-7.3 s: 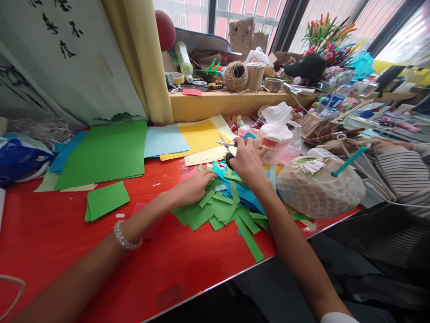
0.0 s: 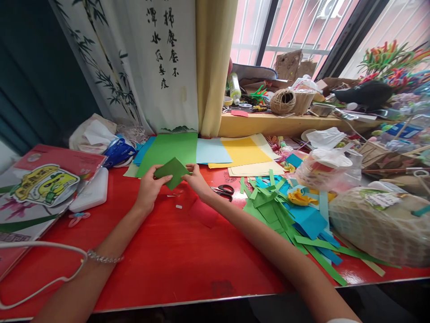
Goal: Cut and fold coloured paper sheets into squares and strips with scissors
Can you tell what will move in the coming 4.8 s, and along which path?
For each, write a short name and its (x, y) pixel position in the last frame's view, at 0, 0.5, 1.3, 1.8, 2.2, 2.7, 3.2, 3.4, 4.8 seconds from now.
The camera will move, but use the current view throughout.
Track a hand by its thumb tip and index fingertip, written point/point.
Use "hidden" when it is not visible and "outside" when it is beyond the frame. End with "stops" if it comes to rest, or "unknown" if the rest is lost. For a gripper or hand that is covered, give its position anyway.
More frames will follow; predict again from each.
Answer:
stack of small green paper squares: (173, 172) (178, 176) (177, 177) (176, 178) (173, 179) (175, 173) (174, 170) (175, 171) (125, 205)
left hand: (172, 175)/(167, 167) (174, 181)/(173, 172) (171, 179)/(169, 182) (168, 178)/(172, 167) (168, 179)/(173, 172) (168, 172)/(165, 162) (168, 172)/(165, 168) (170, 173)/(167, 171) (120, 194)/(117, 194)
right hand: (182, 177)/(184, 168) (187, 178)/(185, 172) (185, 177)/(183, 170) (184, 182)/(179, 176) (182, 174)/(174, 165) (185, 169)/(185, 174) (183, 171)/(182, 165) (182, 173)/(181, 165) unknown

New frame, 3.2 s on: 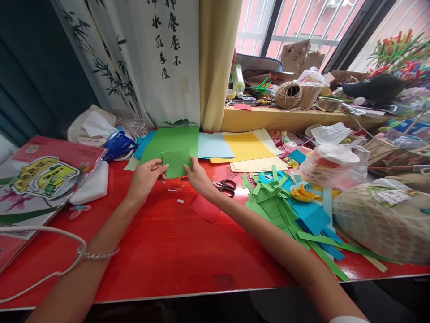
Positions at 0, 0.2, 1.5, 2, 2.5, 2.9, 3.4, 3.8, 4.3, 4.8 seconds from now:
stack of small green paper squares: (177, 163) (178, 164) (126, 198) (125, 194) stops
large green paper sheets: (171, 141) (171, 141) (171, 141) (171, 141) (170, 130) (180, 82) outside outside (289, 33) (287, 45)
light blue paper sheets: (214, 145) (214, 145) (214, 145) (214, 145) (214, 145) (214, 145) (206, 141) (203, 140) (199, 139) (199, 140)
left hand: (170, 166)/(166, 161) (171, 166)/(168, 164) (121, 188)/(118, 187) (149, 154)/(146, 150) (154, 144)/(153, 142) (147, 120)/(146, 120) (218, 156)/(216, 153) unknown

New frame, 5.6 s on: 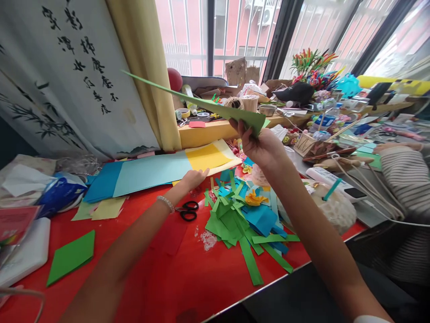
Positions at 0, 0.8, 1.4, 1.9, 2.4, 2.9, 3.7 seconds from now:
large green paper sheets: (212, 107) (219, 115) (215, 121) (216, 120) (215, 124) (214, 126) (214, 128)
right hand: (244, 128)/(242, 116) (259, 129)/(263, 115) (253, 133)/(256, 120) (253, 137)/(255, 123) (251, 137)/(254, 125) (254, 141)/(254, 129) (253, 143)/(255, 133)

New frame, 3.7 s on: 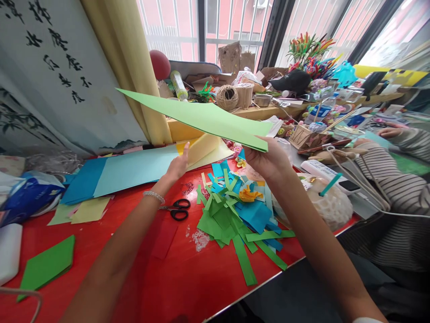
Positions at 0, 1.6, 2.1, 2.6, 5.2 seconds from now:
large green paper sheets: (203, 118) (198, 119) (182, 131) (184, 135) (196, 165)
light blue paper sheets: (136, 170) (144, 166) (144, 153) (141, 160) (137, 166)
dark blue paper sheets: (83, 181) (83, 181) (82, 171) (78, 174) (77, 177)
yellow paper sheet: (189, 144) (194, 152) stops
cream paper sheet: (204, 150) (203, 171) stops
left hand: (189, 163)/(188, 149) (154, 181)/(158, 169) (134, 163)/(138, 162) (137, 166)/(135, 169) (86, 171)/(82, 167)
right hand: (247, 135)/(249, 124) (240, 138)/(246, 128) (222, 146)/(222, 132) (221, 147)/(221, 134) (217, 175)/(214, 164)

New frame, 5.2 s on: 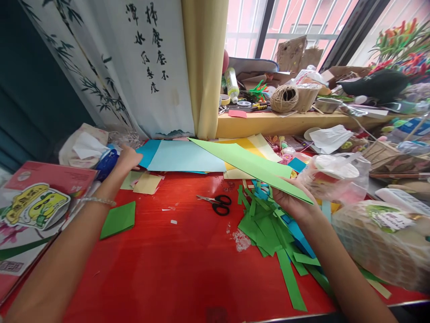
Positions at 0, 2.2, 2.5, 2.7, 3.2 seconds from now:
large green paper sheets: (250, 164) (191, 208) stops
dark blue paper sheets: (148, 153) (172, 151) stops
yellow paper sheet: (239, 145) (239, 145) (245, 144) (245, 137) (239, 134)
cream paper sheet: (236, 174) (254, 165) (254, 156) (249, 152) (245, 141)
left hand: (150, 150)/(146, 146) (239, 173)/(239, 167) (238, 166)/(238, 160) (236, 163)/(235, 156) (236, 159)/(232, 153)
right hand: (274, 179)/(273, 167) (225, 221)/(212, 213) (224, 224)/(212, 215) stops

